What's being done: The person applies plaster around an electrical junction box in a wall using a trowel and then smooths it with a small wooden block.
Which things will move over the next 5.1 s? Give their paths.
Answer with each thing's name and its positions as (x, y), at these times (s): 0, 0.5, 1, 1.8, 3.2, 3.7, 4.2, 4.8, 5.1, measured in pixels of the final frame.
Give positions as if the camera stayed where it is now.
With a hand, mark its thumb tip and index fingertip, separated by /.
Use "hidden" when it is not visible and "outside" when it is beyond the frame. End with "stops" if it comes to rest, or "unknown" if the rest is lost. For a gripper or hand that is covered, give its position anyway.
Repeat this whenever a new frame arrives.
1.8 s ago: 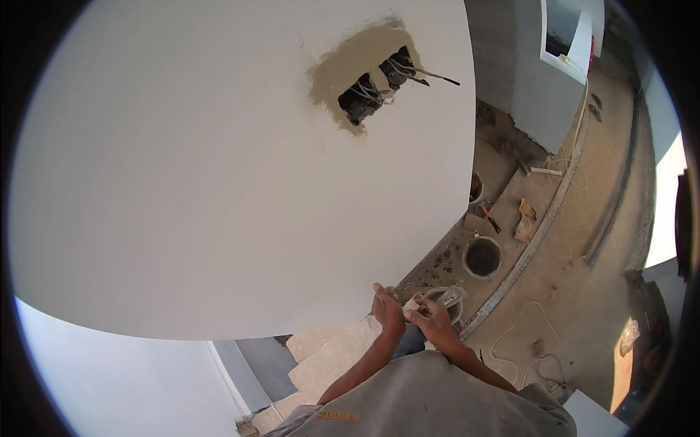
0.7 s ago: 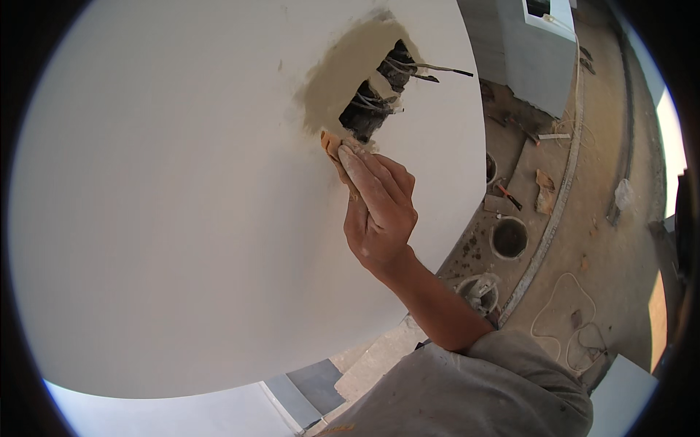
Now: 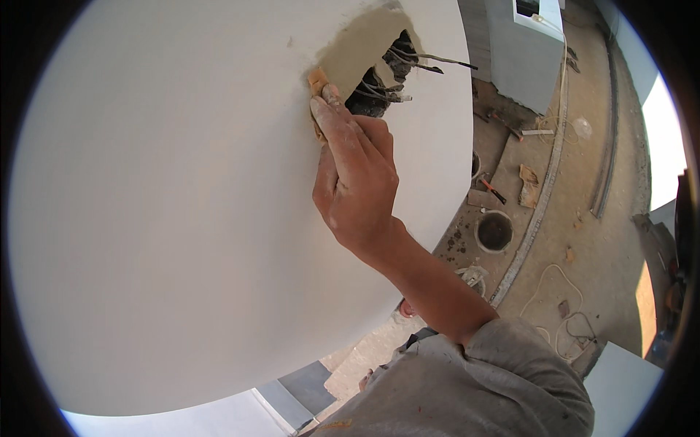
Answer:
small tan smoothing pad: (318, 96) (308, 141) (330, 94) (329, 113) (386, 145) (343, 158) (325, 114) (378, 170) (372, 147)
left hand: (368, 364)/(378, 371) (367, 363)/(378, 370) (366, 365)/(377, 372) (367, 365)/(376, 372) (377, 372)/(376, 375) (379, 373)/(378, 376) (385, 371)/(383, 375) stops
right hand: (334, 138)/(319, 106) (332, 167)/(318, 137) (335, 148)/(324, 112) (333, 163)/(321, 132) (376, 179)/(377, 148) (354, 189)/(347, 157) (321, 166)/(316, 136) (369, 201)/(370, 177) (363, 181)/(358, 154)

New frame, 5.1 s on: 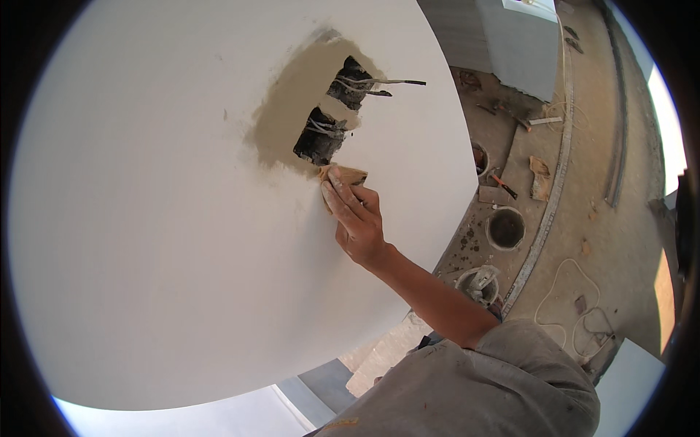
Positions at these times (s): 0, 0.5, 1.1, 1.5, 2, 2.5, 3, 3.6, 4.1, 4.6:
small tan smoothing pad: (341, 176) (435, 258) (453, 344) (459, 357) (456, 361) (452, 351) (403, 372) hidden hidden hidden
pointed metal trowel: (476, 292) (476, 292) (476, 292) (479, 292) (469, 298) (472, 295) (382, 253) (339, 206) (335, 199) (335, 201)
left hand: (394, 370)/(393, 373) (414, 328)/(413, 332) (454, 340)/(450, 346) (461, 352)/(459, 358) (462, 355)/(459, 361) (457, 349)/(453, 353) (404, 367)/(411, 375) (396, 384)/(402, 395) stops
right hand: (339, 207)/(325, 186) (437, 263)/(430, 251) (480, 320)/(482, 316) (483, 303)/(485, 301) (479, 301)/(481, 307) (486, 301)/(487, 309) (416, 292)/(408, 276) (363, 265)/(363, 241) (367, 249)/(364, 226) (369, 250)/(365, 227)

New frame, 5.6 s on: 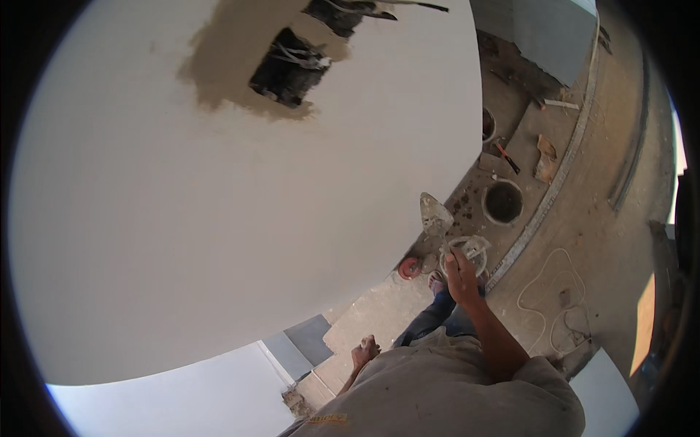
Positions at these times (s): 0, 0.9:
small tan smoothing pad: (367, 343) (441, 248)
pointed metal trowel: (437, 224) (483, 284)
left hand: (372, 335)/(376, 344) (448, 246)/(438, 254)
right hand: (451, 259)/(448, 254) (497, 293)/(496, 287)

